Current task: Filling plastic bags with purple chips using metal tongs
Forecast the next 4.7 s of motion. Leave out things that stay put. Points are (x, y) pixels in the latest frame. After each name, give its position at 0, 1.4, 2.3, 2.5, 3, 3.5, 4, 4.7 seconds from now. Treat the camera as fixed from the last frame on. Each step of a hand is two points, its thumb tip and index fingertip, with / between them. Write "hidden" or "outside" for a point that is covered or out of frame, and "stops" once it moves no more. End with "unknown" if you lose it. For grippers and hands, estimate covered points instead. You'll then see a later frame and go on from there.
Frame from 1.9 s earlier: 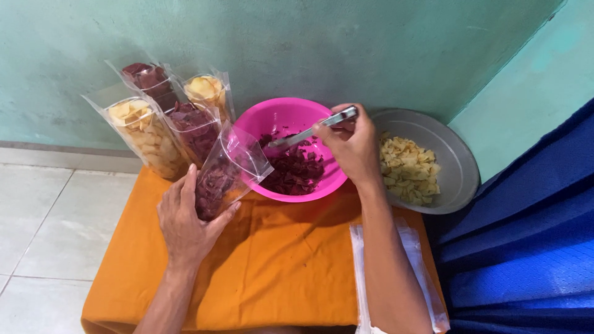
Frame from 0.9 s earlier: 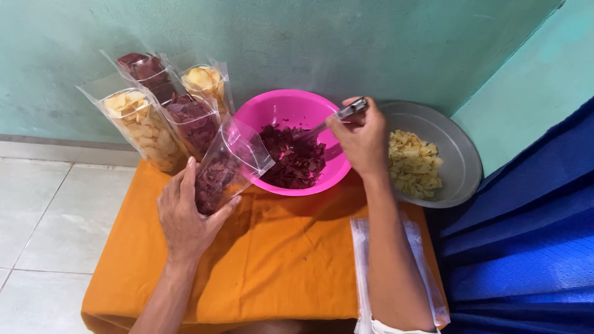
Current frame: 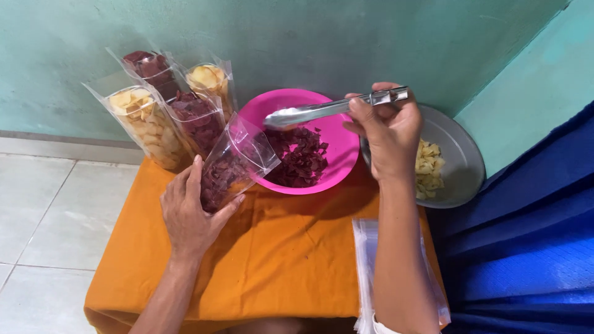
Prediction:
metal tongs: (336, 108) (332, 125) (344, 120) (350, 110) (339, 107) (318, 121) (312, 144) (312, 144)
clear pouch partly filled with purple chips: (234, 163) (236, 165) (235, 165) (235, 164) (236, 164) (223, 171) (203, 171) (314, 198)
left hand: (242, 198)/(200, 159) (243, 199)/(203, 159) (244, 200)/(204, 160) (243, 201)/(204, 161) (242, 200)/(202, 160) (243, 203)/(188, 162) (239, 202)/(164, 170) (251, 227)/(243, 199)
right hand: (355, 100)/(381, 86) (332, 121)/(353, 106) (351, 109)/(371, 100) (373, 98)/(394, 91) (363, 98)/(384, 90) (319, 121)/(337, 107) (294, 175)/(299, 163) (335, 215)/(328, 208)

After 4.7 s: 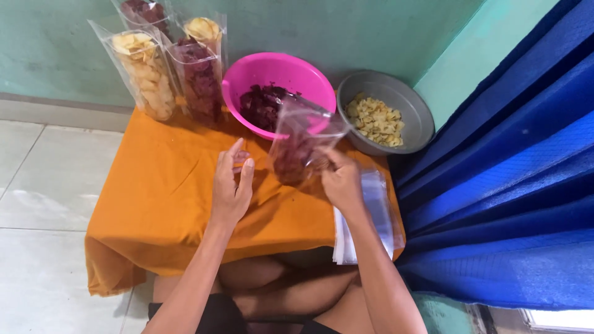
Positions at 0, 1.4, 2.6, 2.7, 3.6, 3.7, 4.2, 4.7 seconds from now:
clear pouch partly filled with purple chips: (302, 142) (284, 147) (290, 139) (288, 140) (288, 147) (288, 147) (261, 161) (218, 109)
left hand: (251, 163)/(243, 140) (258, 170)/(261, 165) (264, 168)/(263, 160) (262, 168)/(262, 161) (262, 171)/(261, 165) (261, 172)/(261, 166) (292, 190)/(237, 140) (239, 135)/(202, 85)
right hand: (319, 155)/(313, 150) (293, 182)/(298, 169) (305, 177)/(302, 164) (304, 175)/(302, 165) (303, 177)/(299, 166) (302, 179)/(298, 168) (284, 185)/(278, 184) (314, 111)/(316, 94)

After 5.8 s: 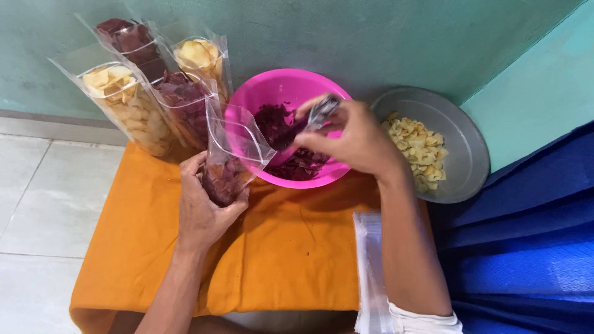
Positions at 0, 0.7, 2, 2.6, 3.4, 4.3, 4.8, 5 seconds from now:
metal tongs: (304, 125) (313, 126) (345, 91) (340, 80) (327, 90) (348, 83) (338, 97) (347, 93)
clear pouch partly filled with purple chips: (232, 160) (232, 158) (235, 147) stops
left hand: (247, 195)/(206, 155) (246, 193)/(206, 155) (238, 189)/(199, 144) (239, 185)/(199, 146) stops
right hand: (302, 140)/(304, 114) (315, 141)/(314, 118) (348, 91)/(362, 76) (361, 71)/(375, 54) (334, 86)/(347, 76) (353, 85)/(373, 69) (344, 98)/(353, 89) (360, 89)/(366, 87)

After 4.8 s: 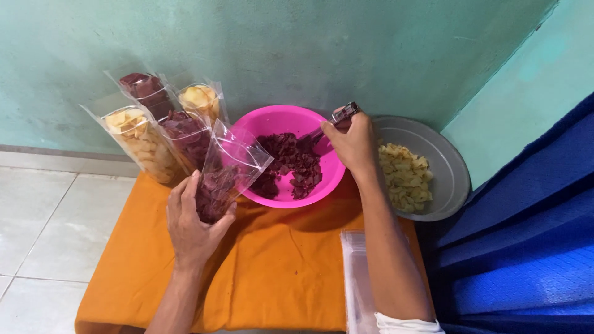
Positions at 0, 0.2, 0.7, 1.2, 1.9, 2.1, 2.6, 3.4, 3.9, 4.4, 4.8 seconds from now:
metal tongs: (326, 128) (334, 124) (333, 104) (326, 107) (316, 131) (322, 130) (342, 109) (320, 106) (317, 129) (335, 116) (325, 107)
right hand: (324, 128)/(333, 120) (337, 120)/(343, 118) (350, 95)/(361, 89) (340, 97)/(355, 89) (311, 131)/(322, 118) (319, 132)/(329, 121) (353, 102)/(365, 95) (333, 96)/(349, 89) (314, 128)/(328, 122) (339, 109)/(353, 105) (340, 97)/(354, 91)

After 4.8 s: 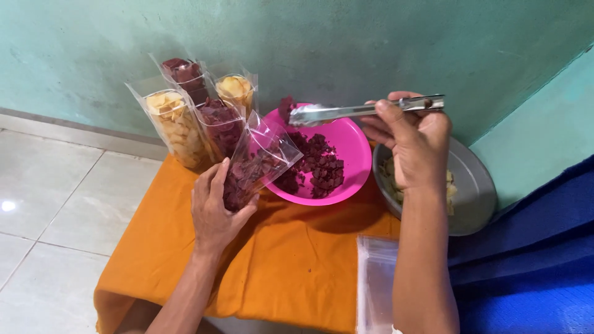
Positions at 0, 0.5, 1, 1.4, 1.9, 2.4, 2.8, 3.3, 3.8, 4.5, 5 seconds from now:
metal tongs: (366, 109) (336, 124) (362, 121) (346, 133) (342, 129) (359, 108) (345, 112) (342, 129) (332, 161) stops
clear pouch partly filled with purple chips: (256, 162) (257, 164) (256, 163) (257, 164) (257, 164) (256, 162) (256, 162) (256, 165) (229, 175) (292, 206) (288, 204)
left hand: (257, 197)/(228, 160) (257, 197)/(228, 161) (257, 196)/(228, 160) (257, 198)/(229, 162) (258, 197)/(229, 161) (258, 196)/(228, 160) (258, 198)/(229, 161) (259, 199)/(224, 158) (256, 202)/(208, 162) (260, 220)/(260, 217) (256, 226)/(260, 221)
right hand: (384, 100)/(397, 96) (345, 116)/(362, 106) (361, 121)/(378, 111) (345, 129)/(360, 124) (345, 125)/(357, 122) (380, 100)/(390, 96) (364, 103)/(377, 98) (342, 126)/(359, 118) (360, 148)/(371, 140) (310, 215)/(312, 215) (307, 235)/(304, 233)

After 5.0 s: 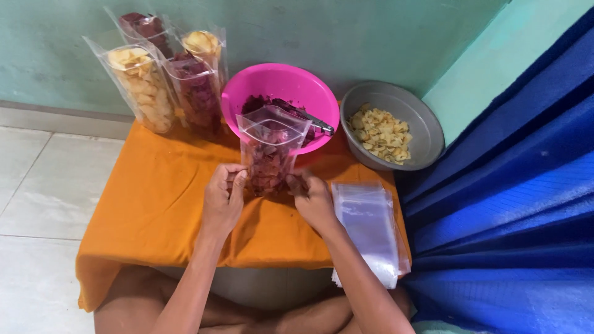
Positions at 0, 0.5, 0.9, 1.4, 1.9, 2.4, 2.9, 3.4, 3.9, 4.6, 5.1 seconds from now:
metal tongs: (303, 116) (303, 116) (303, 116) (303, 116) (303, 116) (303, 116) (303, 116) (303, 116) (296, 113) (295, 79) (302, 86)
clear pouch partly filled with purple chips: (270, 153) (269, 149) (270, 151) (272, 151) (273, 149) (272, 151) (274, 148) (212, 155) (213, 120) (227, 127) (234, 124)
stack of empty clear plastic bags: (373, 232) (370, 230) (364, 230) (367, 230) (369, 219) (371, 219) stops
left hand: (244, 174)/(247, 170) (247, 172)/(248, 169) (247, 172)/(249, 170) (249, 173)/(251, 171) (251, 175)/(251, 172) (251, 176)/(250, 173) (249, 173)/(253, 169) (252, 170)/(192, 134) (242, 145)/(198, 95) (242, 157)/(205, 112) (246, 157)/(208, 110)
right hand: (289, 179)/(286, 179) (334, 188)/(350, 171) (330, 200)/(356, 170) (340, 202)/(365, 175) (371, 263)/(355, 226) (375, 273)/(365, 226) (310, 165)/(311, 140) (255, 175)/(249, 169) (312, 134)/(313, 116) (294, 80)/(305, 71) (300, 85)/(309, 79)

